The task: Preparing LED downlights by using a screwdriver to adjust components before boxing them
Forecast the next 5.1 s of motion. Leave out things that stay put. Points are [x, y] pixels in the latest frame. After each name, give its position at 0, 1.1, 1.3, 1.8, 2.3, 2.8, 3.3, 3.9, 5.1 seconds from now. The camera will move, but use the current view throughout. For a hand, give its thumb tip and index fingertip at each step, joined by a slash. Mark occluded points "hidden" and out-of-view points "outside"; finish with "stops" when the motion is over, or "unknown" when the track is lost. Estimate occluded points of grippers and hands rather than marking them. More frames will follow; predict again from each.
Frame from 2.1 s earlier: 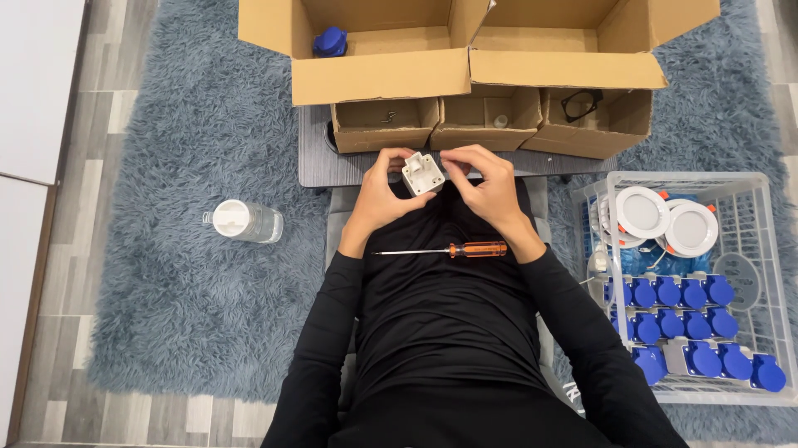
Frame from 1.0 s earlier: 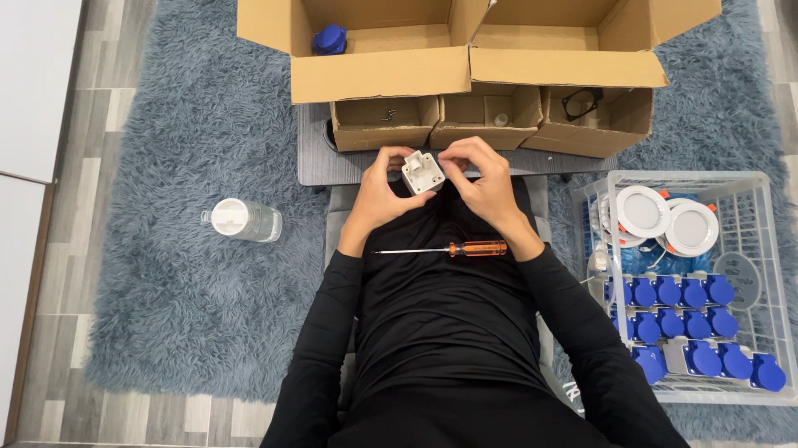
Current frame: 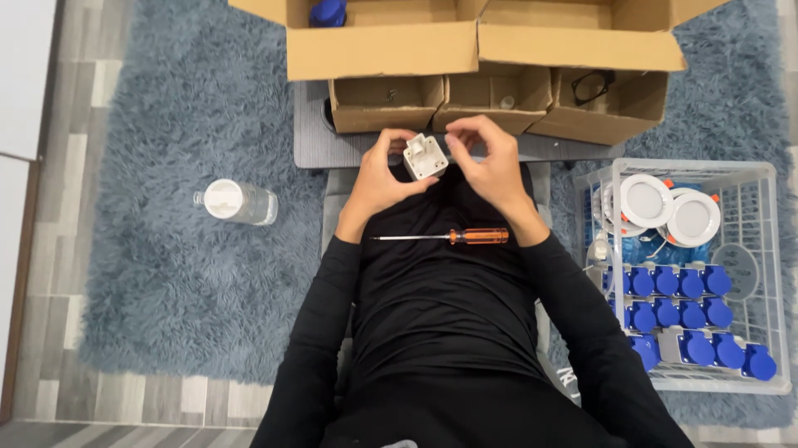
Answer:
right hand: [446, 139]/[446, 130] [418, 151]/[414, 149] [416, 154]/[414, 152] [415, 154]/[415, 155] stops

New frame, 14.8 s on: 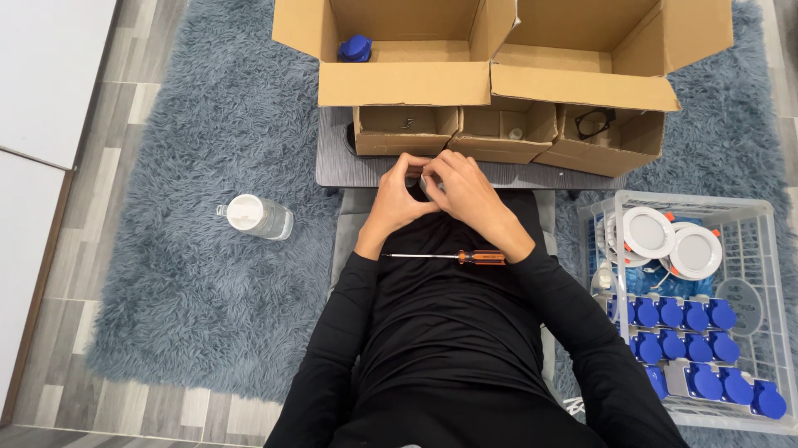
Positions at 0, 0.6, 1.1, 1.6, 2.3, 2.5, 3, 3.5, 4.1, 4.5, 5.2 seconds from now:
right hand: [427, 179]/[430, 178] [427, 177]/[432, 178] [428, 177]/[434, 180] [450, 175]/[450, 173] [440, 170]/[441, 168] stops

